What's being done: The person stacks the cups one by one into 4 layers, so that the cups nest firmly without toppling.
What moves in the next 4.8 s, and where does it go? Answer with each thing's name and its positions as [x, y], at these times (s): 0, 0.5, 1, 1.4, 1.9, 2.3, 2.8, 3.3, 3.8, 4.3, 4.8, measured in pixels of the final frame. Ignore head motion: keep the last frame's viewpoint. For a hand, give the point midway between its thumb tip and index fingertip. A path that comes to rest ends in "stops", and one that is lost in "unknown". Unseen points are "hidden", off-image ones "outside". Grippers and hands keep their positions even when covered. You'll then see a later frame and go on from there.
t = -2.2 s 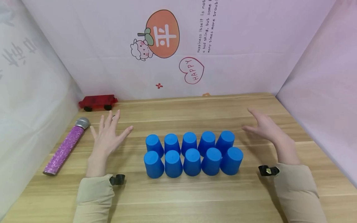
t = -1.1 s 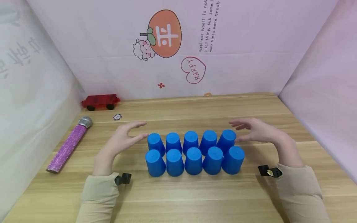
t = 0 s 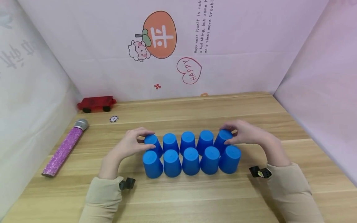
blue plastic cup: [223, 140] [224, 139] [222, 128] [216, 123] [203, 121] [197, 124] [194, 126] stops
blue plastic cup: [153, 144] [153, 144] [153, 144] [153, 144] [153, 144] [153, 144] [152, 144] [152, 144] [146, 143] [146, 133] [156, 127]
right hand: [226, 138] [228, 135] [224, 122] [218, 115] [205, 116] [198, 119] [196, 122] [201, 119] [220, 121] [222, 130] [210, 135]

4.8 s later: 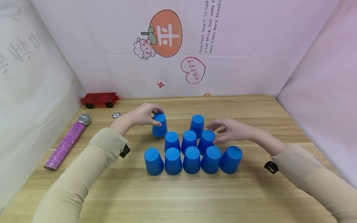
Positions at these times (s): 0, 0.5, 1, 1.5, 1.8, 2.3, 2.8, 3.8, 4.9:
blue plastic cup: [160, 125] [169, 123] [179, 125] stops
blue plastic cup: [207, 141] [206, 140] [207, 141] [207, 140] [207, 140] [215, 136] [215, 127] [211, 127] [211, 127]
left hand: [166, 119] [176, 117] [186, 119] [188, 121] [187, 118] [170, 113] [168, 128] [176, 136] [171, 137]
right hand: [213, 135] [209, 138] [209, 138] [209, 138] [211, 137] [219, 130] [218, 121] [215, 122] [227, 119]

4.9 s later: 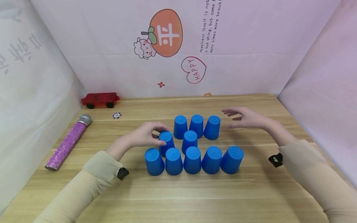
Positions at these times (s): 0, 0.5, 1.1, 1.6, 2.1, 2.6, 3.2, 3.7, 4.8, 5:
blue plastic cup: [166, 142] [158, 136] [161, 128] [164, 128] stops
blue plastic cup: [232, 160] [232, 160] [232, 160] [231, 159] [231, 159] [234, 158] [240, 145] [234, 125] [208, 109] [207, 110]
left hand: [171, 138] [162, 130] [166, 122] [169, 121] [170, 122] [163, 118] [150, 125] [149, 134] [154, 146] [156, 150]
right hand: [228, 119] [243, 132] [242, 151] [238, 155] [236, 156] [239, 153] [247, 139] [240, 119] [213, 102] [211, 103]

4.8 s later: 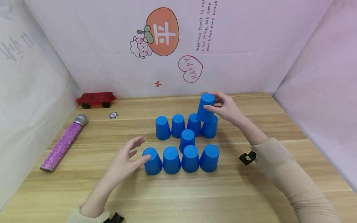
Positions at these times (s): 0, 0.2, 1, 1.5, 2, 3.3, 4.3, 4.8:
blue plastic cup: [152, 161] [152, 161] [152, 161] [152, 160] [146, 143] [163, 108] [167, 109] [169, 110]
left hand: [151, 146] [154, 150] [157, 154] [154, 152] [148, 135] [168, 99] unknown
right hand: [210, 101] [208, 102] [209, 102] [213, 103] [226, 119] [214, 152] stops

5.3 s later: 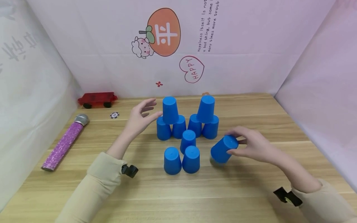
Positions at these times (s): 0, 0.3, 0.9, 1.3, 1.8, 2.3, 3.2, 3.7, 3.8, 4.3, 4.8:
blue plastic cup: [224, 149] [237, 132] [235, 95] [212, 83] [191, 91] [188, 107] stops
blue plastic cup: [172, 160] [172, 160] [172, 160] [172, 160] [172, 161] [172, 161] [172, 161] [168, 159] [166, 156] [160, 140] [159, 112]
left hand: [162, 106] [159, 119] [164, 141] [173, 147] [176, 153] [176, 154] [176, 154] [172, 151] [170, 148] [162, 131] [162, 102]
right hand: [230, 144] [245, 128] [244, 89] [219, 75] [195, 82] [189, 100] [189, 102] [199, 92] [204, 93] [217, 121] [211, 142]

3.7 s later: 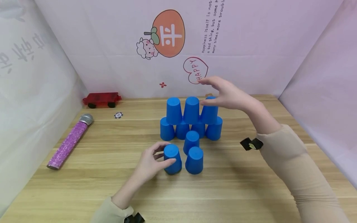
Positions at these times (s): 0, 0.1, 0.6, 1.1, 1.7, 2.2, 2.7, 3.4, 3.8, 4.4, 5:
blue plastic cup: [172, 159] [170, 156] [164, 140] [164, 112] [174, 90] [182, 89] stops
blue plastic cup: [195, 160] [195, 160] [195, 160] [195, 160] [194, 161] [195, 161] [195, 161] [199, 161] [209, 152] [221, 139] [233, 113]
left hand: [177, 151] [174, 148] [167, 131] [167, 103] [178, 79] [187, 77] [187, 77] [179, 85] [175, 100] [175, 121] [181, 131]
right hand: [204, 93] [209, 93] [222, 122] [215, 143] [202, 153] [199, 156] [198, 156] [204, 154] [214, 146] [227, 132] [238, 105]

